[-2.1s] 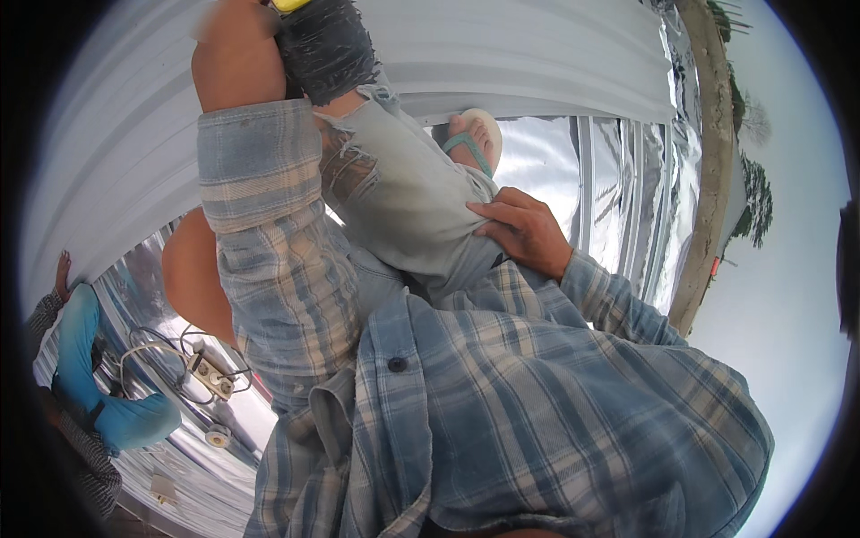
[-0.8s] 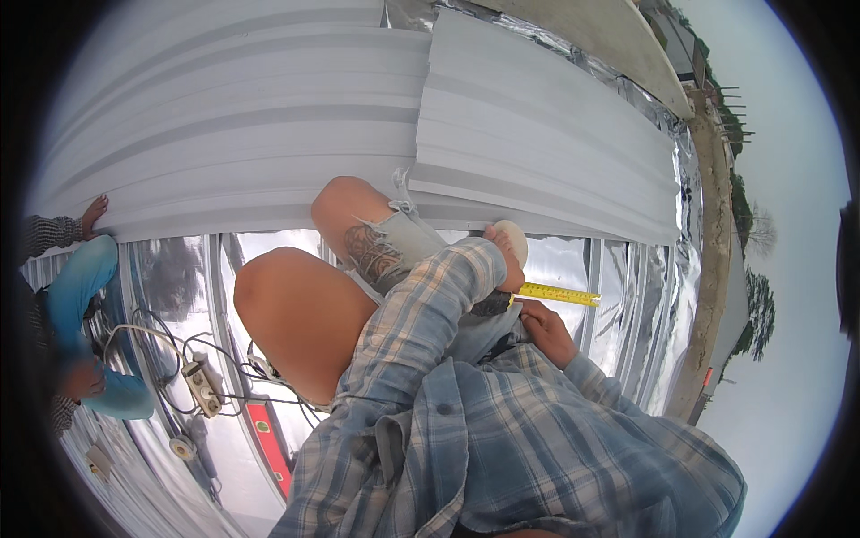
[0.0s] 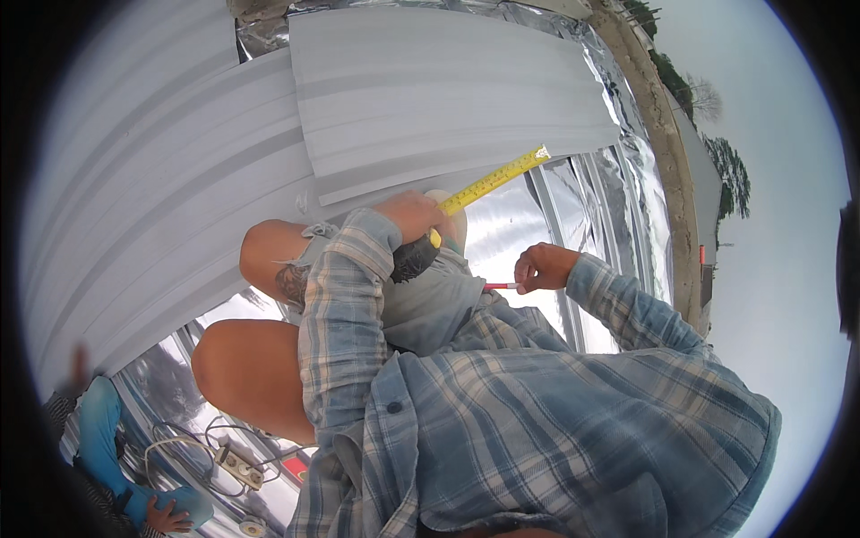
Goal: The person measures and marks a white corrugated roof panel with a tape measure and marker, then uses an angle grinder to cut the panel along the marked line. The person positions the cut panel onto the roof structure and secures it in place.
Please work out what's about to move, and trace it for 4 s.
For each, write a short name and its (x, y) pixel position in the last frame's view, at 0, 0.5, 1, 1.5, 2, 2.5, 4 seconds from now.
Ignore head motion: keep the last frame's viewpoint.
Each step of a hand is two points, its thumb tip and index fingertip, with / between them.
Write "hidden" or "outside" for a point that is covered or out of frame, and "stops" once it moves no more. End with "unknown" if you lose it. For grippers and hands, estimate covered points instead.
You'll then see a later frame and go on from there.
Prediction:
black and yellow tape measure: (417, 254) (273, 159) (259, 175) (322, 263) (341, 263) (315, 231) (327, 257)
red marker with white end: (501, 286) (578, 160) (602, 81) (614, 75) (510, 50) (431, 74) (293, 140)
left hand: (440, 229)/(437, 235) (244, 106)/(269, 107) (218, 136)/(242, 134) (296, 235)/(313, 239) (314, 240)/(330, 241) (287, 205)/(299, 204) (317, 224)/(325, 225)
right hand: (517, 293)/(520, 288) (569, 195)/(563, 190) (568, 60)/(573, 37) (604, 55)/(608, 47) (535, 29)/(543, 64) (420, 66)/(413, 68) (299, 143)/(294, 149)

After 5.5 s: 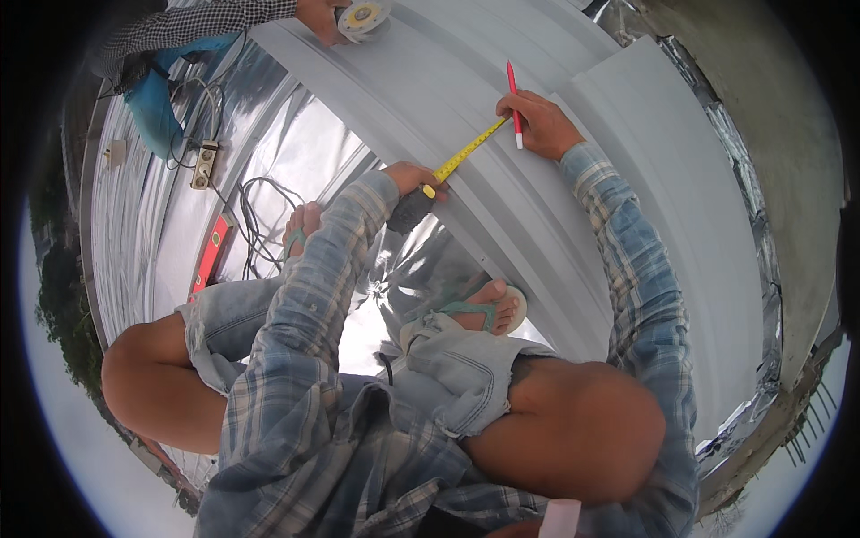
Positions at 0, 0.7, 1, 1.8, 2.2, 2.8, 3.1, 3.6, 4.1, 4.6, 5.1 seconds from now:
red marker with white end: (515, 104) (578, 104) (578, 115) (580, 114) (574, 124) (559, 125) (560, 126) (560, 125) (562, 125) (563, 125) (569, 126)
right hand: (516, 121)/(504, 113) (556, 102)/(559, 93) (557, 111)/(561, 102) (568, 107)/(563, 92) (560, 114)/(551, 106) (543, 120)/(538, 115) (544, 121)/(538, 115) (543, 121)/(537, 115) (546, 120)/(539, 114) (546, 121)/(539, 115) (550, 120)/(547, 116)

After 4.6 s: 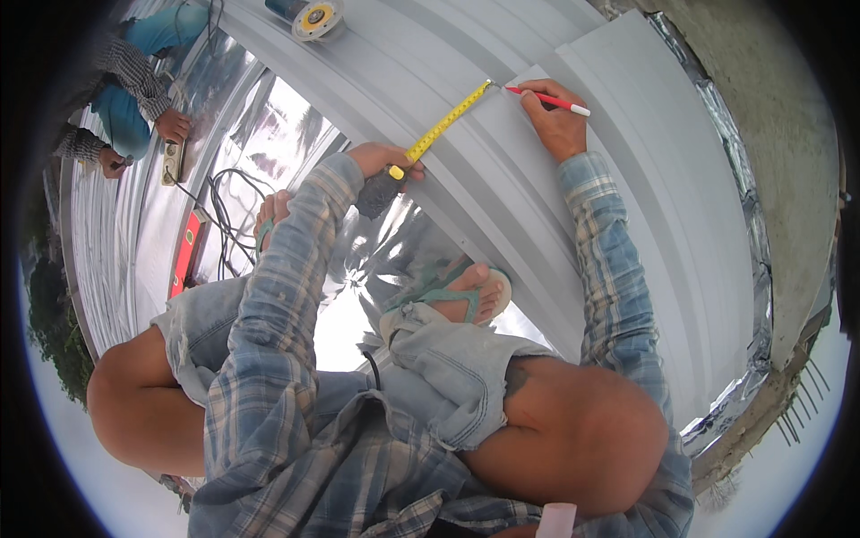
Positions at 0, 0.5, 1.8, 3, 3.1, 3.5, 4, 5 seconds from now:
black and yellow tape measure: (380, 190) (381, 190) (387, 185) (378, 188) (377, 188) (367, 191) (459, 73) (517, 25)
red marker with white end: (548, 100) (555, 101) (516, 97) (507, 99) (506, 97) (509, 88) (664, 87) (664, 70)
left hand: (410, 160)/(418, 167) (411, 159)/(419, 166) (414, 158)/(419, 169) (407, 159)/(413, 170) (407, 159)/(412, 169) (397, 155)/(401, 170) (481, 44)/(478, 56) (538, 12)/(540, 24)
right hand: (529, 96)/(522, 90) (534, 94)/(530, 90) (511, 96)/(504, 95) (505, 99)/(495, 94) (503, 98)/(494, 94) (511, 83)/(506, 77) (646, 70)/(656, 63) (650, 62)/(661, 57)

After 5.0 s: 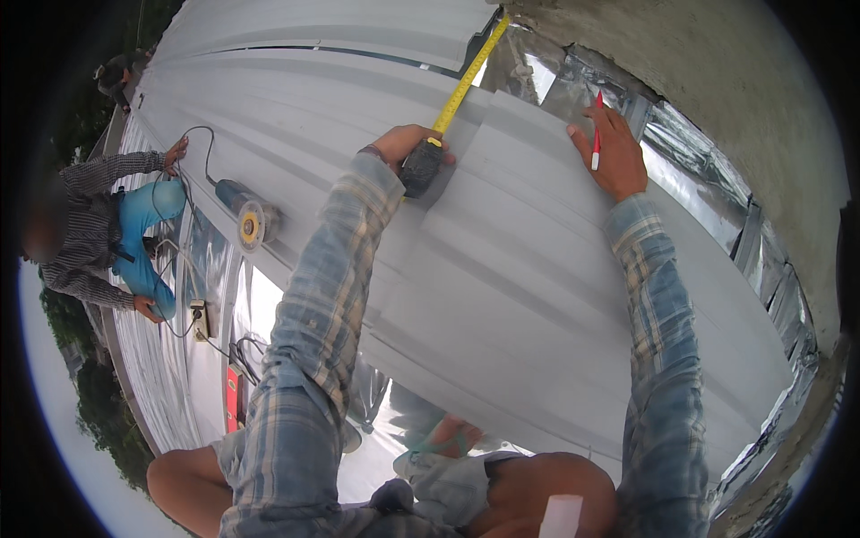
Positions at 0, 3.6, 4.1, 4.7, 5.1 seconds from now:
black and yellow tape measure: (423, 163) (306, 349) (373, 388) (381, 385) (368, 413)
red marker with white end: (597, 130) (568, 28) (428, 307) (426, 303) (444, 300)
left hand: (438, 136)/(445, 148) (305, 296)/(322, 317) (336, 363)/(358, 365) (346, 359)/(370, 360) (353, 377)/(371, 391)
right hand: (577, 130)/(589, 114) (462, 59)/(455, 25) (413, 302)/(410, 292) (412, 300)/(410, 292) (423, 294)/(419, 283)

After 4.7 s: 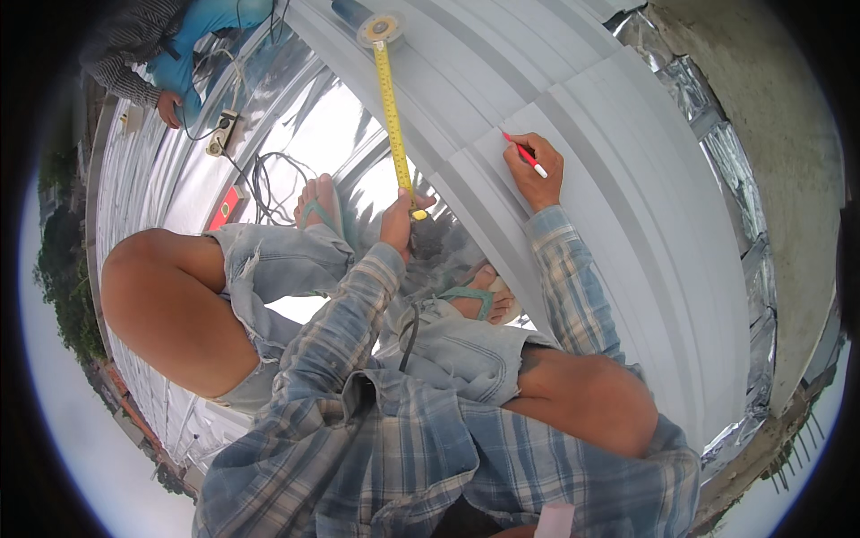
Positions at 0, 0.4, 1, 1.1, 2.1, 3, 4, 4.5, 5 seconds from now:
black and yellow tape measure: (423, 230) (392, 258) (366, 258) (363, 259) (369, 251) (380, 174) (431, 223) (412, 237) (398, 241)
red marker with white end: (524, 153) (550, 153) (511, 120) (512, 121) (512, 117) (570, 197) (472, 171) (584, 158) (634, 144)
left hand: (400, 190)/(422, 201) (396, 213)/(406, 236) (381, 216)/(383, 241) (381, 217)/(382, 242) (379, 205)/(379, 224) (366, 136)/(365, 143) (472, 170)/(444, 96) (449, 207)/(445, 186) (420, 198)/(419, 216)
right hand: (514, 146)/(514, 139) (534, 140)/(535, 130) (506, 118)/(496, 111) (504, 117)/(496, 112) (505, 118)/(500, 115) (564, 188)/(569, 182) (446, 188)/(465, 163) (551, 160)/(566, 147) (611, 130)/(621, 120)

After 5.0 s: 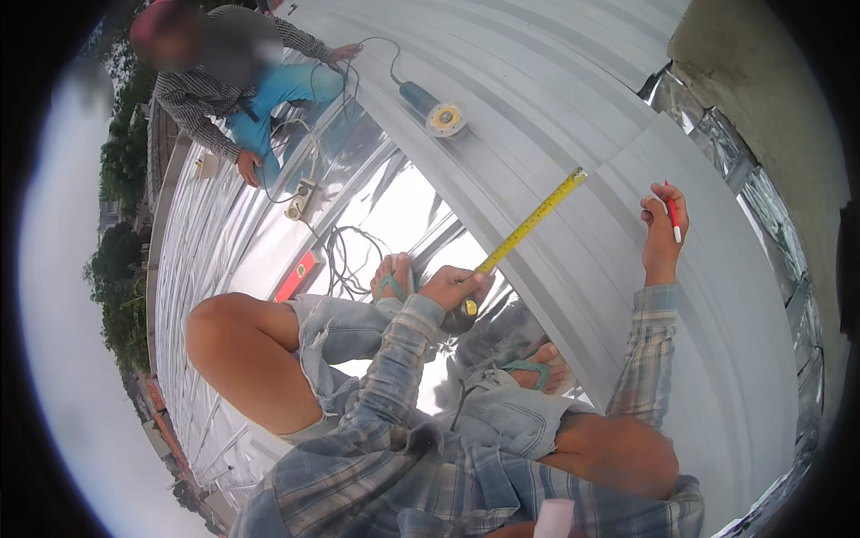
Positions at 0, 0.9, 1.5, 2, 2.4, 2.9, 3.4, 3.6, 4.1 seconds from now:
red marker with white end: (672, 213) (618, 236) (585, 230) (575, 235) (567, 235) (567, 235) (594, 237) stops
left hand: (483, 275)/(482, 291) (464, 262)/(469, 279) (457, 266)/(465, 283) (458, 267)/(465, 284) (458, 268)/(466, 286) (460, 269)/(469, 284) (465, 272)/(473, 285) stops
right hand: (651, 202)/(659, 191) (606, 222)/(607, 213) (576, 221)/(576, 217) (566, 228)/(569, 225) (564, 229)/(565, 225) (564, 230)/(567, 228) (587, 223)/(591, 220) stops

